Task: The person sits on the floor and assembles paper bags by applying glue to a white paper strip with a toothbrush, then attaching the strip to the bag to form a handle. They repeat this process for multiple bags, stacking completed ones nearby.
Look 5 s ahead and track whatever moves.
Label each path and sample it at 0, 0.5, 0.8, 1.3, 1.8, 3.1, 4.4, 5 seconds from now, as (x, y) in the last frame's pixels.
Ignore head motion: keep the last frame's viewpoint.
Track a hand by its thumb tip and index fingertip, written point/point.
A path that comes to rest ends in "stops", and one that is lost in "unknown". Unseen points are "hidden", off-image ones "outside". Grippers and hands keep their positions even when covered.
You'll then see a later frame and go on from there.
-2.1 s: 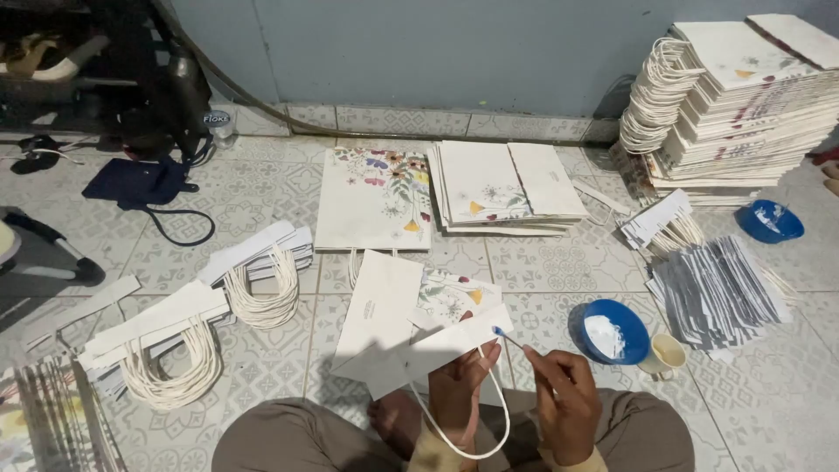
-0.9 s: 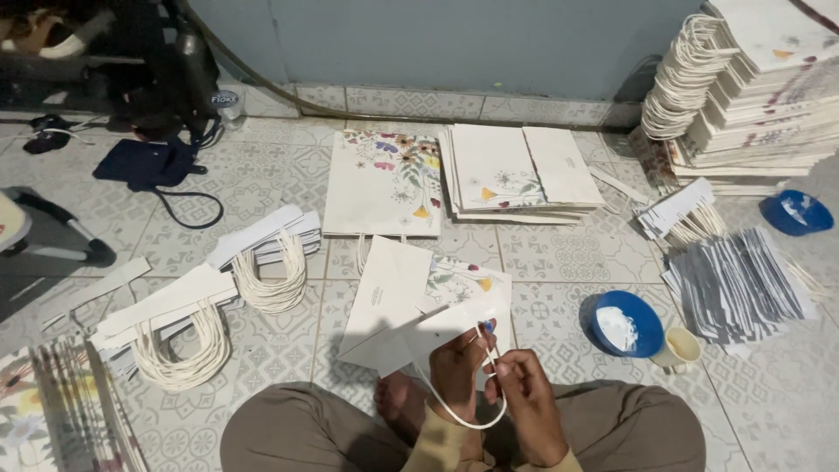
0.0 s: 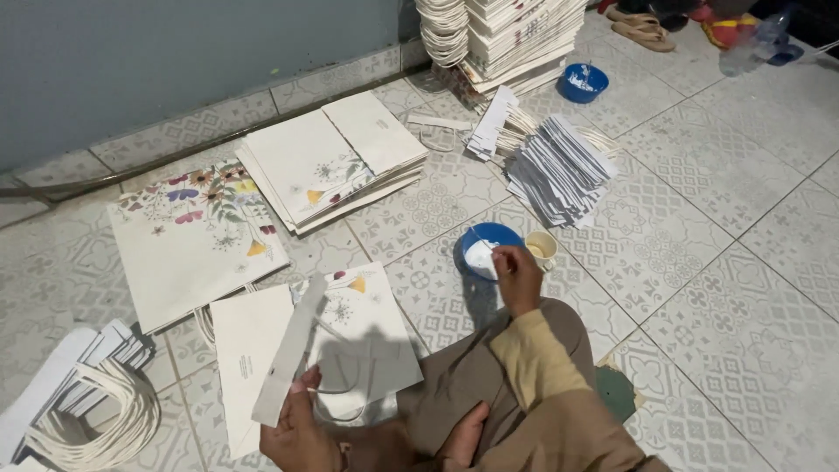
blue-headed toothbrush: (485, 243) (487, 260) (487, 260) (399, 292) (280, 374) (257, 388) (288, 369) (299, 342)
white paper strip with cord handle: (291, 347) (280, 355) (293, 352) (280, 345) (281, 337) (271, 340) (276, 334) (268, 340)
left hand: (295, 389)/(293, 377) (283, 394)/(276, 383) (293, 386)/(306, 376) (278, 385)/(290, 369) (281, 384)/(291, 368) (270, 396)/(287, 363) (275, 389)/(290, 364) (270, 396)/(285, 367)
right hand: (496, 256)/(496, 254) (493, 260)/(493, 260) (495, 259)/(495, 257) (419, 305)/(414, 299) (308, 381)/(295, 372) (296, 394)/(273, 387) (320, 378)/(302, 370) (331, 349)/(314, 343)

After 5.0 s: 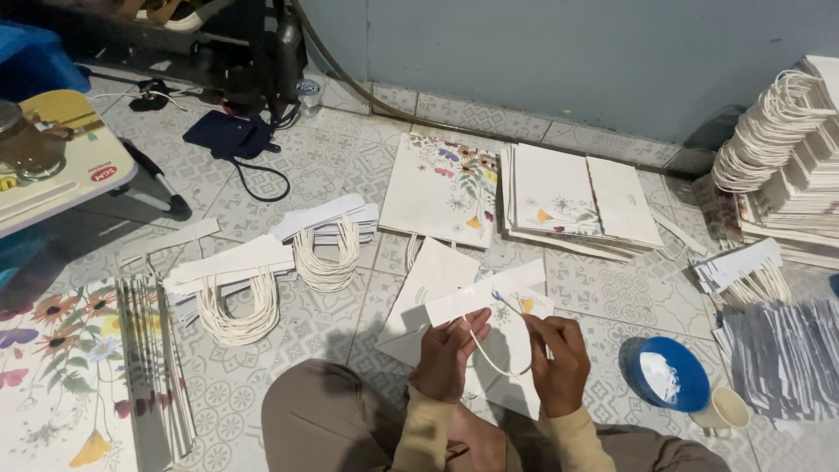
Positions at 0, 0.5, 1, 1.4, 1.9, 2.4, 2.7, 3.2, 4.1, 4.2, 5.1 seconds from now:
blue-headed toothbrush: (513, 308) (498, 311) (486, 320) (524, 305) (479, 327) (491, 330) (527, 313) (466, 337) (549, 301) (538, 307) (517, 325)
white paper strip with cord handle: (486, 291) (490, 292) (498, 299) (492, 296) (497, 299) (504, 302) (499, 299) (502, 302) (495, 298) (493, 297) (502, 296)
left hand: (464, 329)/(479, 318) (469, 335)/(476, 318) (475, 336)/(486, 324) (474, 334)/(482, 320) (475, 332)/(490, 327) (478, 340)/(493, 328) (475, 340)/(486, 323) (478, 343)/(498, 326) (475, 337)/(485, 322) stops
right hand: (530, 332)/(526, 317) (520, 333)/(515, 317) (511, 336)/(501, 322) (551, 321)/(544, 310) (507, 343)/(498, 331) (516, 345)/(507, 334) (554, 338)/(546, 324) (489, 352)/(481, 339) (565, 329)/(563, 315) (551, 332)/(550, 317) (534, 348)/(532, 335)

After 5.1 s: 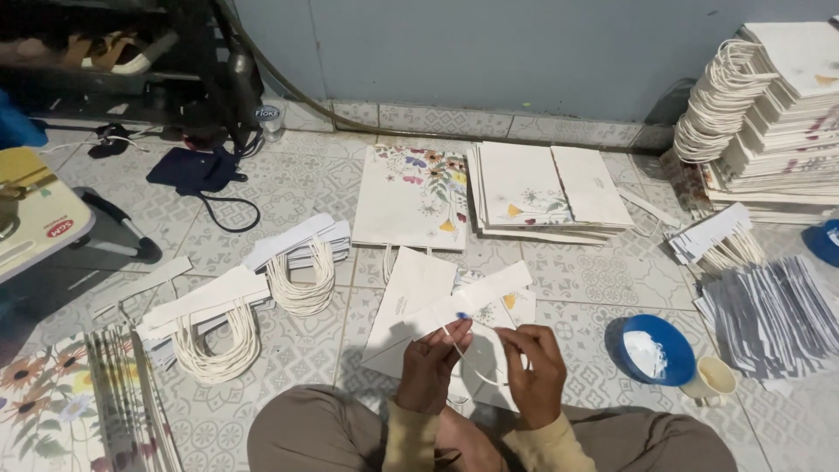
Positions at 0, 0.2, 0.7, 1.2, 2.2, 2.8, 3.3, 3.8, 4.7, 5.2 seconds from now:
blue-headed toothbrush: (482, 324) (619, 302) (685, 355) stops
white paper strip with cord handle: (472, 296) (452, 297) (488, 309) (607, 294) (616, 278) (604, 287) (582, 313) stops
left hand: (449, 340)/(458, 324) (439, 336)/(445, 321) (458, 351)/(461, 339) (531, 367)/(521, 343) (520, 372)/(505, 335) (520, 372)/(504, 335) (521, 369)/(500, 331) stops
right hand: (505, 344)/(501, 332) (633, 334)/(630, 315) (623, 356)/(625, 344) (597, 338)/(584, 335) (635, 324)/(613, 324) (626, 325)/(605, 325) (605, 335)/(588, 340) stops

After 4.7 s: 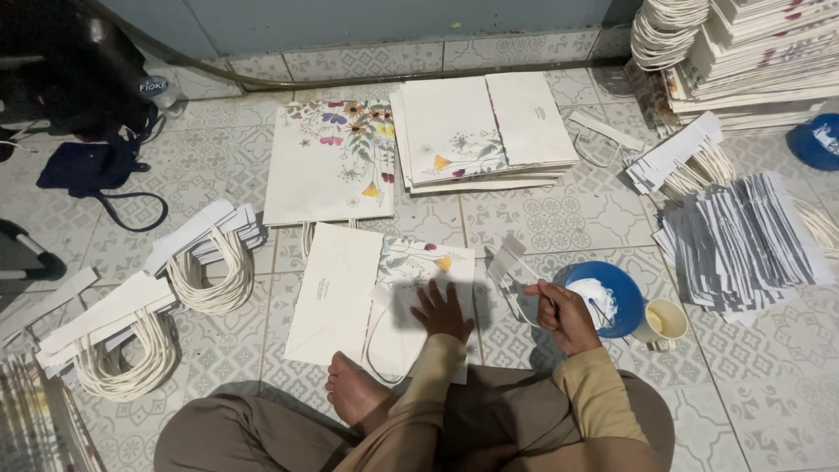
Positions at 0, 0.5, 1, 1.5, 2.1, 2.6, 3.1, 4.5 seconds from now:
white paper strip with cord handle: (509, 262) (508, 261) (526, 243) (514, 243) (518, 247) (525, 242) stops
white paper strip with cord handle: (408, 308) (408, 308) (408, 308) (419, 312) (425, 318) (443, 309) (477, 310) (449, 291)
left hand: (471, 323)/(449, 287) (469, 321)/(447, 285) (467, 318)/(453, 287) (401, 317)/(390, 299) (390, 314)/(390, 310) (403, 302)/(402, 299) (439, 299)/(439, 296) (414, 311)/(420, 310)
right hand: (544, 283)/(528, 287) (542, 282)/(528, 288) (546, 270)/(554, 249) (539, 252)/(544, 232) (534, 276)/(534, 273) (542, 271)/(547, 251) (498, 311)/(488, 298) (617, 309)/(612, 308)

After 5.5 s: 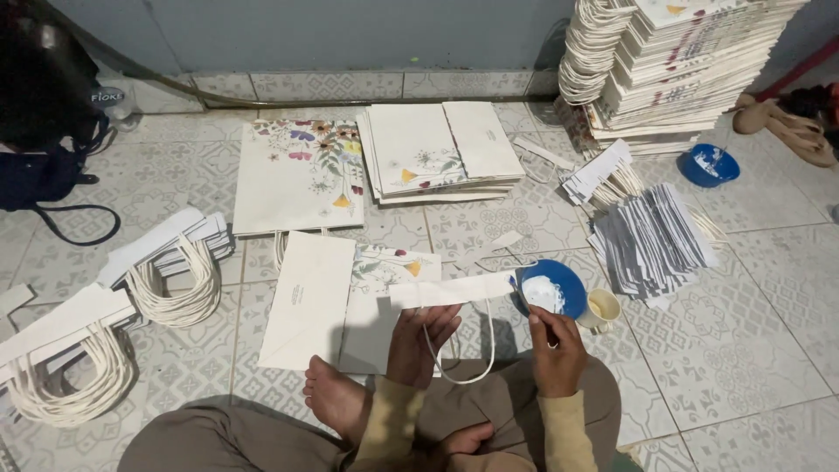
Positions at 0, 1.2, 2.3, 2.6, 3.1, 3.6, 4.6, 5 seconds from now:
blue-headed toothbrush: (524, 300) (472, 307) (502, 292) (455, 303) (481, 295) (514, 292) (473, 302) (507, 287)
left hand: (422, 314)/(427, 308) (418, 312)/(426, 297) (411, 311)/(420, 301) (422, 318)/(426, 295) (419, 314)/(427, 300) (410, 311)/(419, 294) (411, 313)/(418, 308) (410, 312)/(411, 316)
right hand: (531, 320)/(532, 308) (486, 333)/(484, 315) (510, 318)/(509, 305) (471, 331)/(468, 313) (491, 326)/(491, 309) (519, 319)/(522, 305) (482, 331)/(481, 316) (516, 315)/(517, 301)

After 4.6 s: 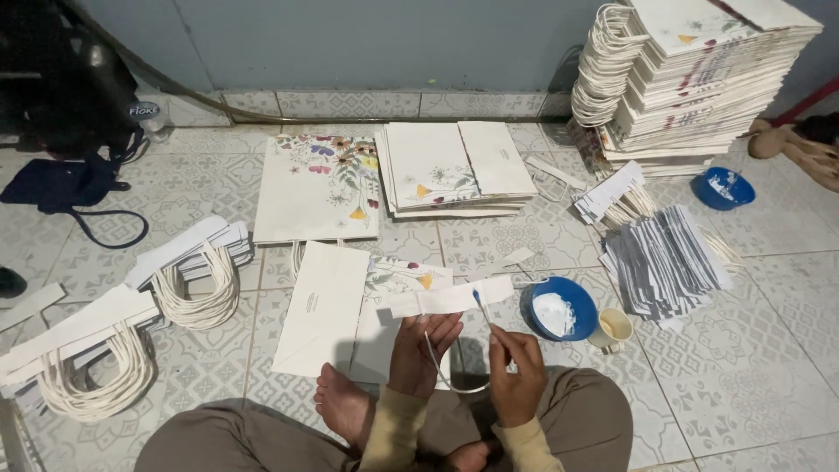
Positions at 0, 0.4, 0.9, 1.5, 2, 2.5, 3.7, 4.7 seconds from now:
blue-headed toothbrush: (484, 312) (517, 299) (481, 306) (564, 318) (577, 306) (518, 311) (507, 307) (469, 316)
white paper strip with cord handle: (452, 299) (454, 296) (450, 299) (431, 292) (446, 296) (454, 301) (452, 295) (445, 293)
left hand: (422, 322)/(429, 318) (421, 321)/(422, 325) (420, 322)/(423, 323) (394, 316)/(402, 316) (405, 318)/(411, 319) (417, 320)/(427, 327) (413, 319)/(422, 324) (413, 318)/(427, 315)
right hand: (492, 342)/(492, 327) (526, 327)/(528, 313) (494, 335)/(492, 318) (572, 322)/(571, 324) (592, 327)/(591, 320) (535, 327)/(528, 319) (518, 333)/(520, 323) (481, 344)/(478, 328)

